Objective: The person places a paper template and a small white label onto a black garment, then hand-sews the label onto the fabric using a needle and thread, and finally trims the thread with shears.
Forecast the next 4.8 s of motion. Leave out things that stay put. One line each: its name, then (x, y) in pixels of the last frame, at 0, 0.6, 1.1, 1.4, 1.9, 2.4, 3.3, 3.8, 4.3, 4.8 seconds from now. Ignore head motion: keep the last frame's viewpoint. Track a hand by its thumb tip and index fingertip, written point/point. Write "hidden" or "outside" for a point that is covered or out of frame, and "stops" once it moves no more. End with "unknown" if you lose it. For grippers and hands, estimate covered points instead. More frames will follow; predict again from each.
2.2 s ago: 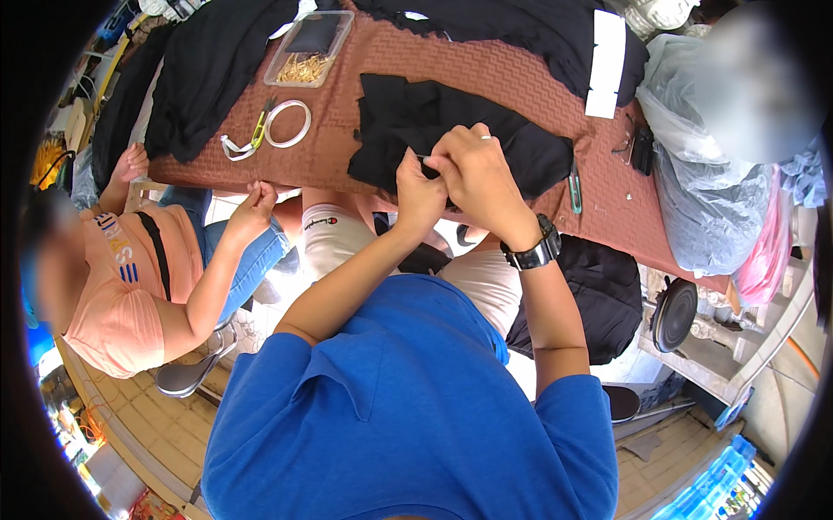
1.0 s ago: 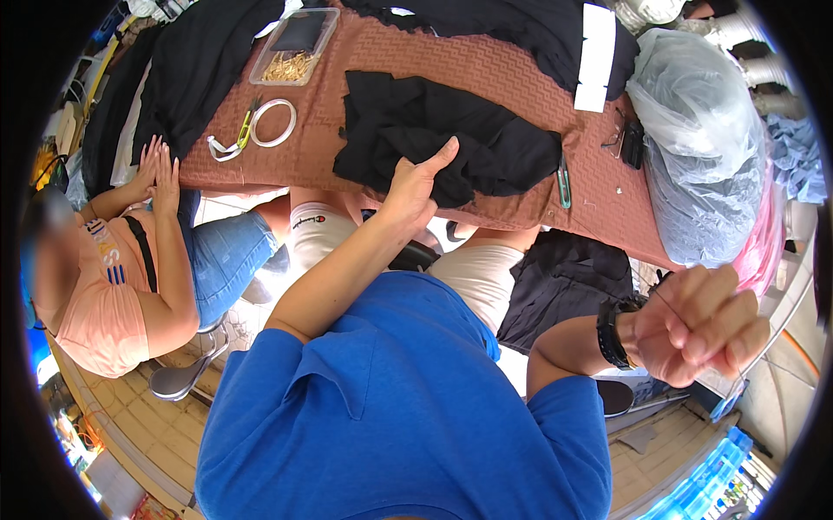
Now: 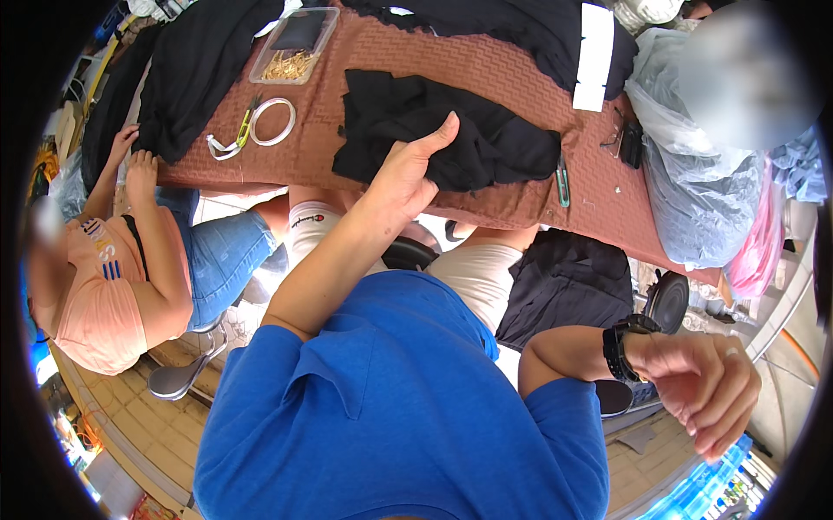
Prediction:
sewing needle with thread: hidden (494, 122) (475, 129) (490, 126) (479, 130) (478, 125) (474, 126) stops
right hand: (702, 450)/(713, 447) (495, 126)/(504, 131) (480, 136)/(492, 143) (496, 130)/(506, 137) (471, 145)/(477, 137) (470, 142)/(475, 133) (470, 141)/(473, 130) stops

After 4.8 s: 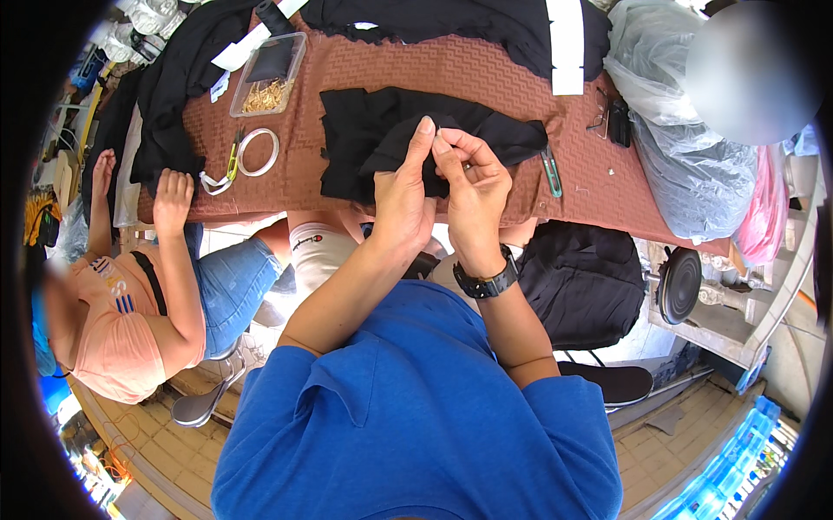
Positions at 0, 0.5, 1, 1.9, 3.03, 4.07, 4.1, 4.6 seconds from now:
sewing needle with thread: (439, 130) (440, 130) (441, 125) (439, 131) (449, 115) hidden hidden hidden
left hand: (420, 124)/(439, 139) (424, 124)/(439, 134) (422, 127)/(437, 132) (426, 132)/(435, 130) (437, 145)/(433, 131) (442, 129)/(443, 146) (442, 130)/(443, 146) (434, 130)/(438, 143)
right hand: (438, 145)/(439, 134) (438, 145)/(439, 134) (440, 142)/(442, 135) (448, 142)/(456, 137) (463, 119)/(466, 114) (440, 161)/(449, 161) (439, 162)/(448, 161) (433, 157)/(450, 150)

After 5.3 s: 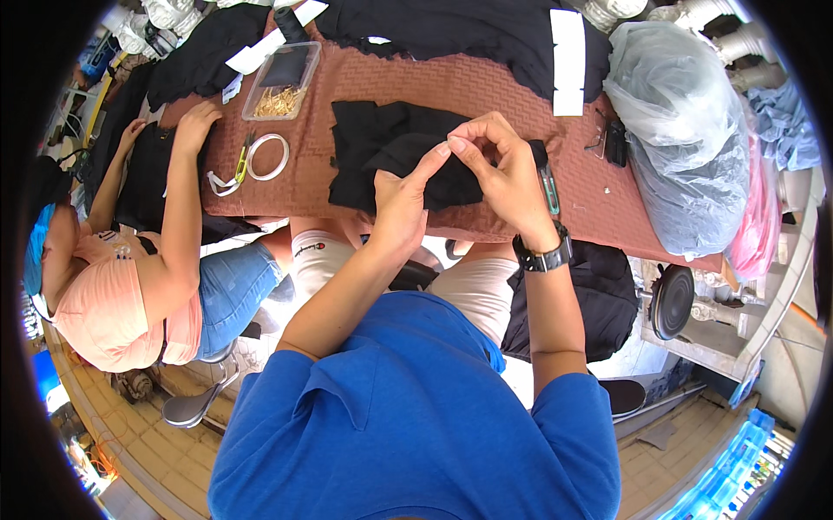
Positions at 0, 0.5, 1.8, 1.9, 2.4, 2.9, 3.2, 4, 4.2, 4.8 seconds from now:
sewing needle with thread: (448, 140) hidden (441, 142) (433, 148) (429, 151) (433, 153) (430, 145) (421, 126) (419, 122) hidden
left hand: (445, 150)/(448, 147) (438, 161)/(436, 157) (413, 152)/(432, 159) (407, 150)/(429, 157) (409, 155)/(429, 155) (418, 159)/(432, 154) (430, 164)/(437, 157) (414, 151)/(428, 148) (394, 146)/(417, 150) (423, 174)/(377, 126)
right hand: (458, 142)/(456, 141) (620, 50)/(609, 54) (462, 145)/(454, 138) (456, 154)/(448, 146) (451, 161)/(438, 145) (457, 162)/(446, 150) (441, 157)/(442, 137) (441, 153)/(449, 132) (454, 202)/(455, 170) (432, 111)/(432, 109)

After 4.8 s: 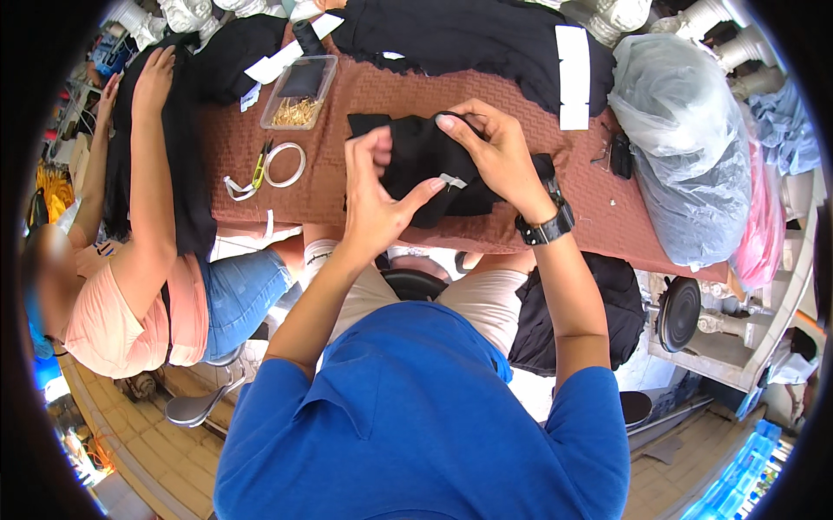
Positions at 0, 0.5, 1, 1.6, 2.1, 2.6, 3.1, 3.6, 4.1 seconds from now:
sewing needle with thread: hidden hidden hidden (425, 157) (485, 144) (432, 270) (365, 429) (368, 469) (366, 475)
small white label: (453, 181) (451, 162) (425, 156) (421, 151) (423, 158) (434, 179) (434, 179) (433, 173) (426, 163)
left hand: (435, 184)/(392, 138) (422, 154)/(434, 139) (407, 148)/(419, 145) (402, 151)/(410, 152) (408, 157)/(414, 157) (423, 173)/(426, 173) (422, 176)/(427, 179) (424, 167)/(427, 169) (421, 158)/(422, 161)
right hand: (444, 124)/(443, 122) (415, 112)/(422, 122) (444, 123)/(439, 125) (427, 166)/(438, 155) (483, 151)/(489, 150) (396, 344)/(398, 335) (390, 416)/(372, 413) (384, 457)/(376, 459) (381, 465)/(372, 463)

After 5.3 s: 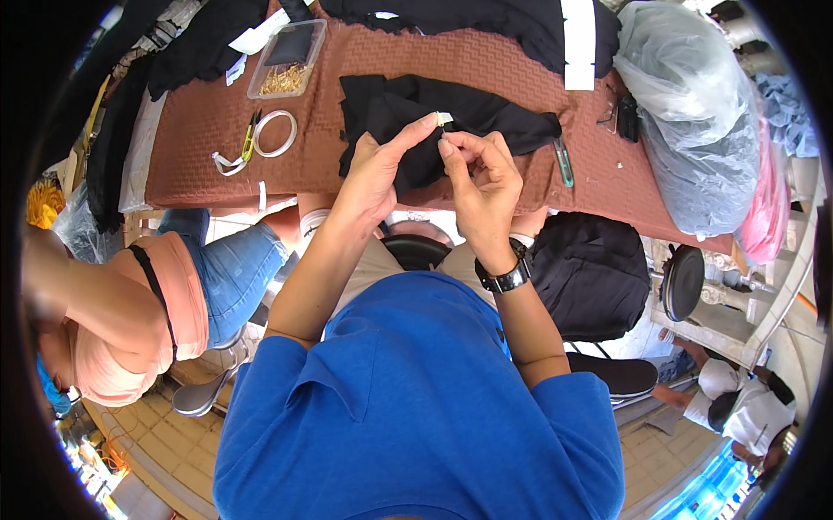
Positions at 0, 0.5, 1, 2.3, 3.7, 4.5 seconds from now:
right hand: (442, 149)/(447, 138) (443, 146)/(446, 135) (444, 146)/(446, 136) (445, 127)/(449, 116) (437, 142)/(439, 131) (437, 137)/(437, 128)

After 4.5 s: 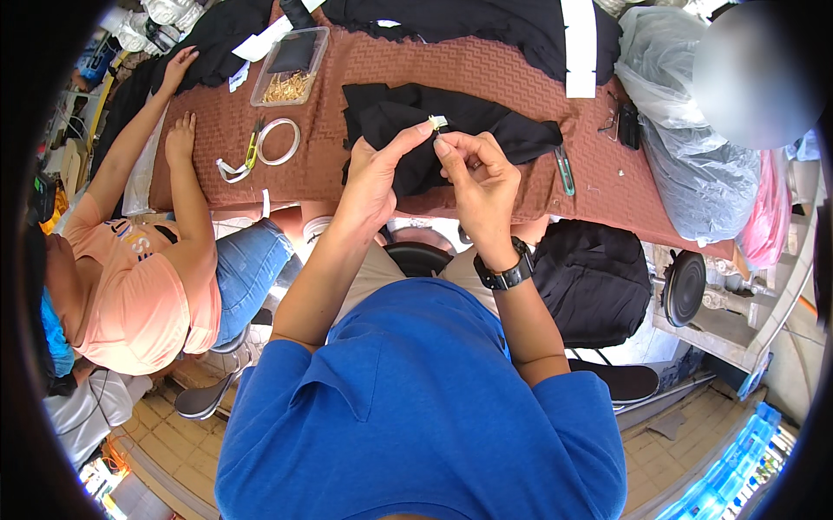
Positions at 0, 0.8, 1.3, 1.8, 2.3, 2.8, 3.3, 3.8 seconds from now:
left hand: (425, 128)/(424, 122) (431, 131)/(427, 121) (423, 125)/(402, 117) (424, 120)/(428, 115) (425, 124)/(426, 117) (427, 125)/(425, 118) (427, 128)/(422, 119) (432, 126)/(414, 116)
right hand: (437, 148)/(438, 139) (445, 136)/(445, 117) (729, 173)/(723, 133) (441, 151)/(444, 142) (439, 149)/(441, 136) (438, 146)/(440, 136) (436, 148)/(442, 135) (455, 114)/(452, 109)

